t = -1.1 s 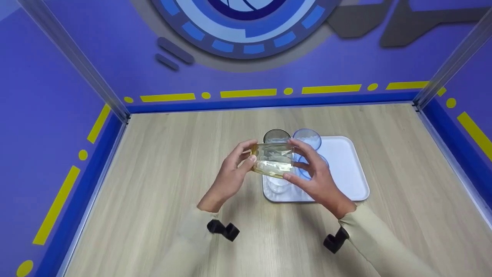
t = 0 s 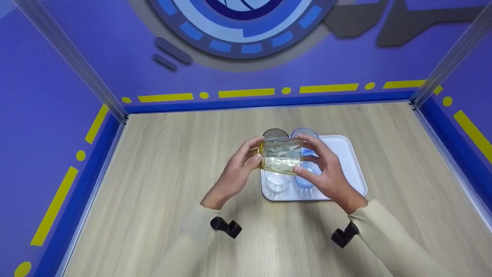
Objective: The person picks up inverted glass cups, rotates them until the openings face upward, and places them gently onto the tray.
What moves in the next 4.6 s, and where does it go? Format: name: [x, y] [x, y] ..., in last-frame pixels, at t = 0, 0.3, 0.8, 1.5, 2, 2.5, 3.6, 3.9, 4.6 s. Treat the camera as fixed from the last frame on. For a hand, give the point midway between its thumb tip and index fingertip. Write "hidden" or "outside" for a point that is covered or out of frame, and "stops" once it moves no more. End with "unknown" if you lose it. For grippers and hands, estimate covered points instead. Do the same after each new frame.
yellow glass cup: [281, 155] [284, 154] [294, 150] [319, 144] [334, 143] [343, 143] [342, 148] [342, 149] [338, 154]
left hand: [264, 148] [267, 148] [273, 147] [280, 154] [281, 160] [279, 163] [274, 166] stops
right hand: [298, 154] [302, 153] [313, 147] [337, 141] [347, 139] [351, 138] [343, 143] [342, 144] [337, 151]

